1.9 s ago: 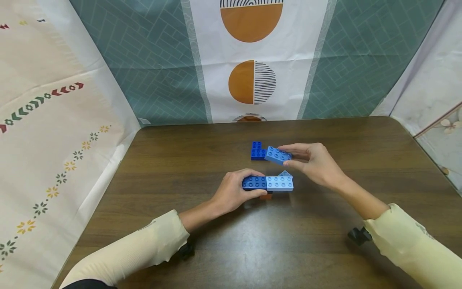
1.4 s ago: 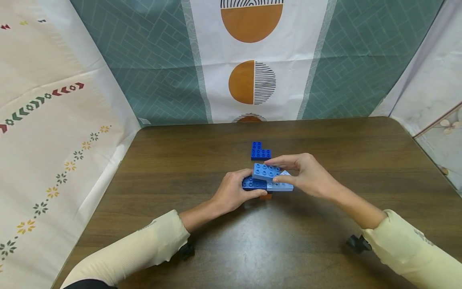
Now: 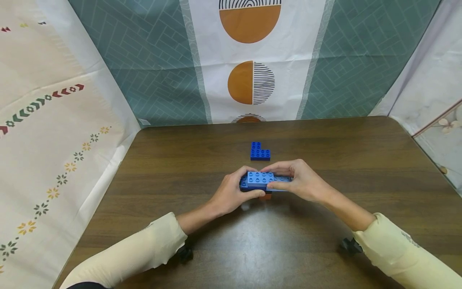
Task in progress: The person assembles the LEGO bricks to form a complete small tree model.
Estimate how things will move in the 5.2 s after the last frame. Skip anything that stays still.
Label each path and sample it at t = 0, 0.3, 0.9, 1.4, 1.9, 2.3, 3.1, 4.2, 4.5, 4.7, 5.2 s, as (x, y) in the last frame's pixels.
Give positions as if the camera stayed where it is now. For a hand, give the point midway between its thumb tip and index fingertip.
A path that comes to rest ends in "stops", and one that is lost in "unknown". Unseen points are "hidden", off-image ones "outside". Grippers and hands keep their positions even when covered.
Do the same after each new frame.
left hand: (259, 183) (255, 180) (254, 180) (254, 180) (254, 180) (249, 183) (252, 181) (254, 180) stops

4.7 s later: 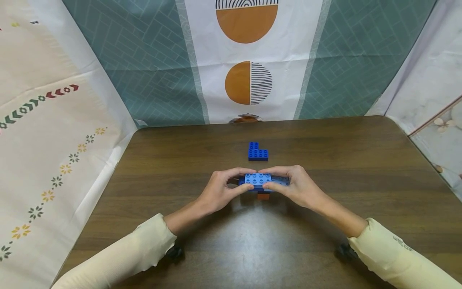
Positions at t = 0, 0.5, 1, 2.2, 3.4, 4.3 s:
left hand: (252, 181) (255, 180) (261, 178) stops
right hand: (260, 181) (260, 178) (273, 157) (280, 174) (277, 171) (272, 180)

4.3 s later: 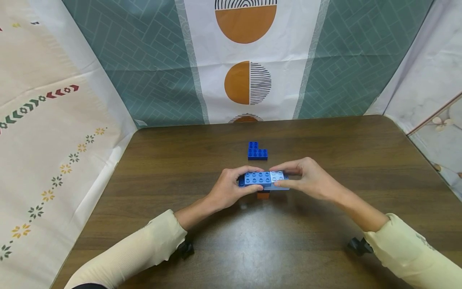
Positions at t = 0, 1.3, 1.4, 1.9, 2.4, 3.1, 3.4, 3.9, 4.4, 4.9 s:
dark blue 2x4 brick: (258, 154) (258, 154) (258, 154) (258, 154) (258, 154) (258, 154) (258, 155) (254, 154) (259, 157) (264, 172)
left hand: (261, 181) (261, 181) (261, 181) (254, 161) (242, 152) (250, 152) (251, 152) (247, 152) (248, 156) (253, 172)

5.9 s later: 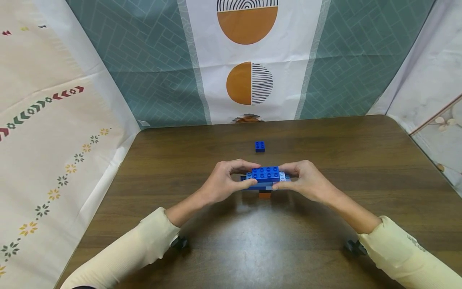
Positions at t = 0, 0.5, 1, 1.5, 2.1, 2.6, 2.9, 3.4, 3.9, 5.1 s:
right hand: (271, 179) (270, 171) (270, 173) (269, 174) (270, 173) (270, 173) (269, 173) (269, 146) (264, 142) (261, 145)

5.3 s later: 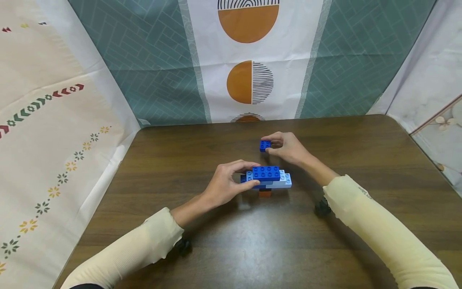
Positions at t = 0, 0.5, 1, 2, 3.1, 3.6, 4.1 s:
dark blue 2x2 brick: (265, 146) (266, 151) (266, 164) (266, 168) stops
left hand: (257, 175) (257, 175) (256, 175) (255, 175) (254, 176) (249, 180) (243, 182)
right hand: (262, 145) (263, 151) (262, 164) (264, 171) (264, 172) (277, 178) (287, 183)

